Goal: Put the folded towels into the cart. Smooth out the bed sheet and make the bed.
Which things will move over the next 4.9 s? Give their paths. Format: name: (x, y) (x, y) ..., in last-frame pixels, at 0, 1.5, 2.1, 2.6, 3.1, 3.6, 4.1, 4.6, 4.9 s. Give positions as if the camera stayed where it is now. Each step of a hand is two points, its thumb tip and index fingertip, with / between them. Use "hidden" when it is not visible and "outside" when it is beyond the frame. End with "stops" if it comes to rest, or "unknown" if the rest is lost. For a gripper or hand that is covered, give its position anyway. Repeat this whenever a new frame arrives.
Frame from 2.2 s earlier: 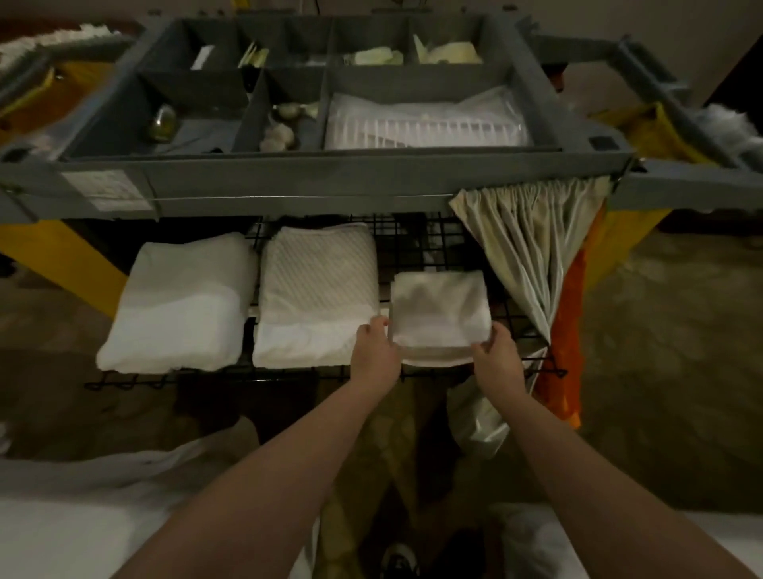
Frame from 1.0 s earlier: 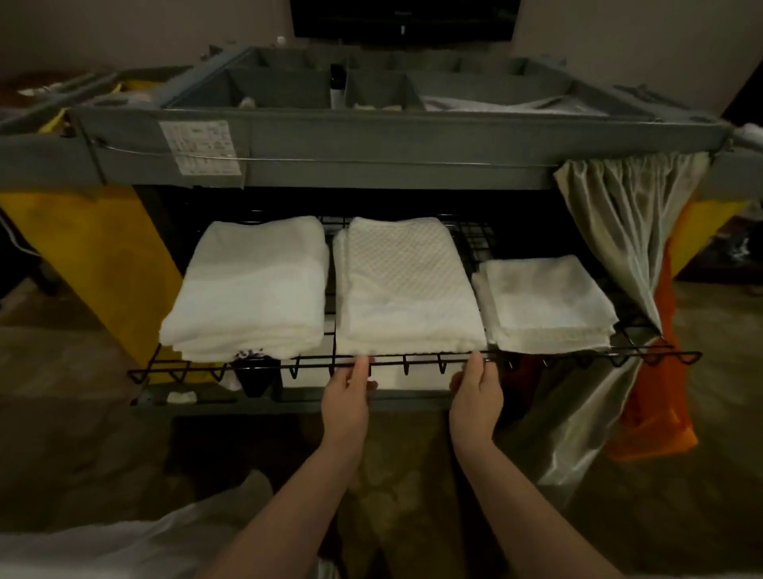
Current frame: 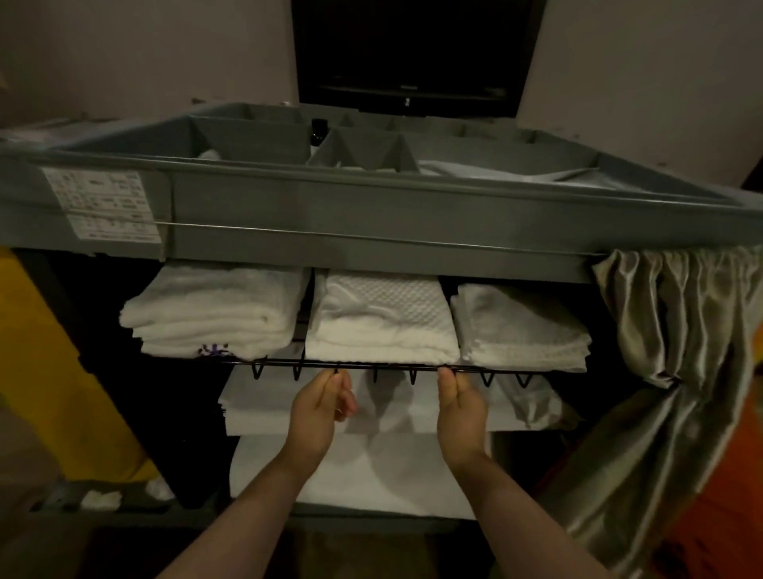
left hand: (333, 376)/(348, 393) outside outside outside unknown
right hand: (442, 369)/(429, 371) outside outside outside unknown

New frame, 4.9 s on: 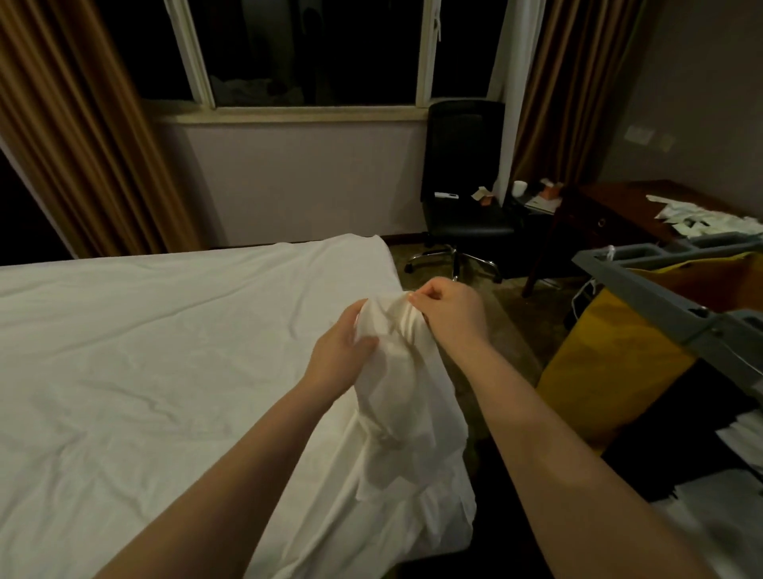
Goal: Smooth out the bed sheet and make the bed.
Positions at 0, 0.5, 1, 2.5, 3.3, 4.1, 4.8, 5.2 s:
white bed sheet: (209, 388) (211, 393) (230, 387) (206, 396) (221, 405) (253, 391) (239, 422) (233, 423)
left hand: (375, 324)/(369, 296) (340, 299)/(346, 293) (385, 373)/(369, 361) (357, 336)/(341, 307) (398, 365)/(402, 384) (437, 341)/(443, 362) (394, 319)/(413, 321) (382, 316)/(403, 320)
right hand: (411, 290)/(413, 301) (422, 298)/(425, 307) (445, 260)/(434, 273) (479, 368)/(466, 361) (404, 392)/(405, 382) (445, 343)/(443, 341) (411, 381)/(405, 380) (407, 381)/(409, 365)

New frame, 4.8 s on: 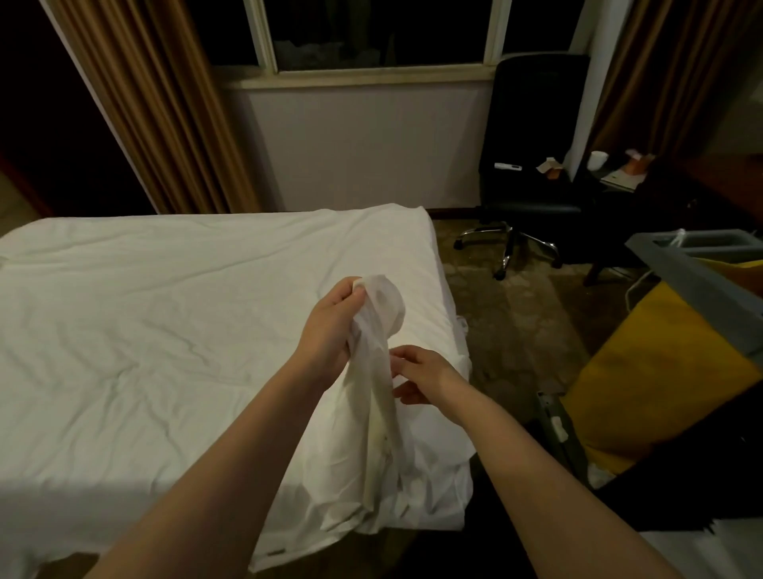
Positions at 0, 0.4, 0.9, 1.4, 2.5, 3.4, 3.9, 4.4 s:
white bed sheet: (227, 370) (219, 369) (186, 369) (199, 358) (219, 354) (157, 292) (212, 266) (197, 226)
left hand: (360, 287)/(379, 291) (346, 282)/(363, 288) (328, 326)/(300, 264) (342, 323)/(345, 344) (339, 341)/(352, 356) (236, 263)/(241, 268) (211, 225)/(208, 235) (31, 241)/(37, 254)
right hand: (384, 354)/(383, 353) (381, 353)/(392, 338) (358, 331)/(345, 328) (360, 343)/(367, 365) (400, 363)/(401, 377) (326, 282)/(310, 299) (302, 246)/(312, 236) (114, 153)/(109, 143)

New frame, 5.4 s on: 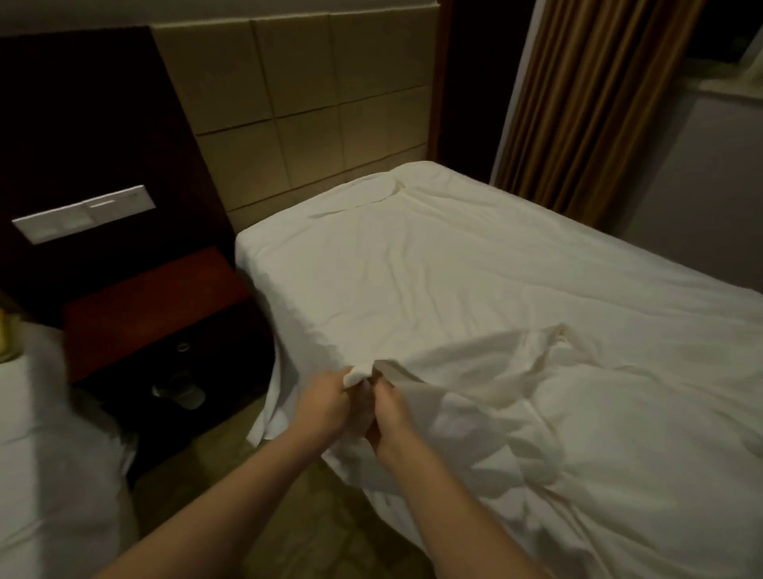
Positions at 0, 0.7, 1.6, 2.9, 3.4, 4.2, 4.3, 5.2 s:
white bed sheet: (501, 358) (344, 267) (332, 250) (414, 261) (422, 274) (410, 259) (413, 260) (400, 219)
left hand: (357, 367)/(360, 377) (217, 258)/(226, 271) (299, 237)/(301, 241) (367, 229)/(355, 230) (352, 306)/(335, 311) (352, 264)/(352, 265) (360, 262)/(351, 265) (348, 212)/(343, 219)
right hand: (361, 374)/(344, 380) (266, 260)/(265, 251) (309, 233)/(306, 242) (388, 307)/(391, 292) (389, 330)/(391, 326) (362, 257)/(359, 255) (375, 265)/(374, 263) (443, 167)/(453, 168)

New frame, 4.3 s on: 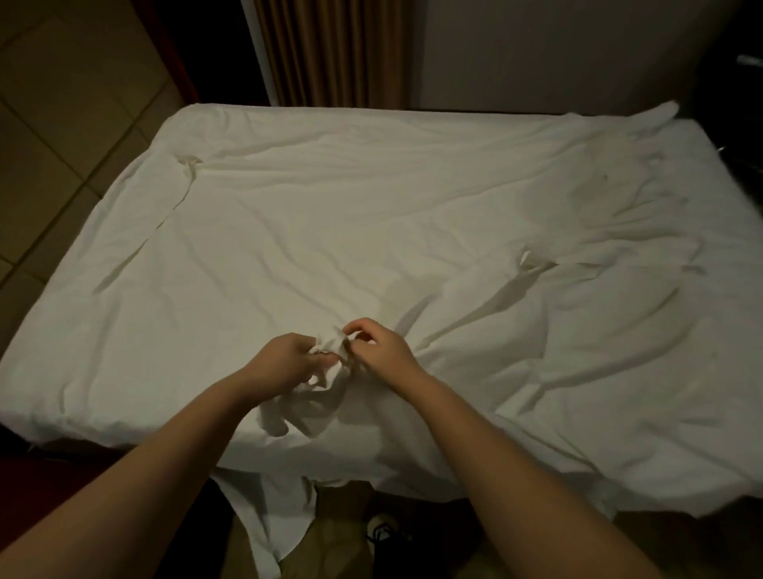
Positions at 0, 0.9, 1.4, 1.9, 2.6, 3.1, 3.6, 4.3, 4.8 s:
white bed sheet: (405, 298) (320, 241) (223, 293) (168, 398) (238, 408) (260, 401) (208, 433) outside outside
left hand: (336, 354)/(331, 372) (238, 287)/(245, 308) (53, 433)/(75, 437) outside (222, 544)/(228, 541) (247, 528)/(249, 527) (190, 532)/(194, 530) outside outside
right hand: (351, 338)/(340, 332) (312, 122)/(318, 115) (130, 333)/(143, 308) (119, 572)/(115, 567) (233, 521)/(231, 517) (269, 492)/(255, 501) (195, 558)/(190, 563) outside outside

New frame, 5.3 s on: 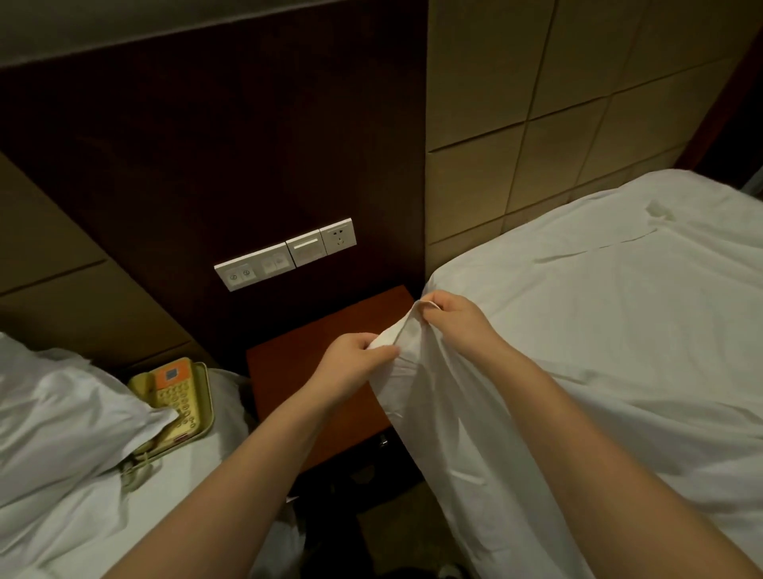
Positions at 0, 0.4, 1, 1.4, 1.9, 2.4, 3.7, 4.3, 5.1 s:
white bed sheet: (608, 370) (570, 371) (477, 368) (435, 358) (435, 356) (427, 365) (344, 399) (345, 400) (334, 415)
left hand: (405, 345)/(401, 360) (370, 331)/(368, 352) (279, 360)/(268, 362) (242, 408)/(233, 409) (243, 405)/(229, 412) (241, 398)/(224, 403) (217, 420)/(207, 420) (218, 422)/(221, 419) (195, 440)/(210, 440)
right hand: (420, 299)/(411, 308) (396, 311)/(393, 321) (304, 357)/(310, 363) (261, 405)/(267, 414) (268, 387)/(275, 398) (273, 389)/(290, 401) (276, 402)/(282, 408) (278, 397)/(286, 401) (261, 427)/(273, 428)

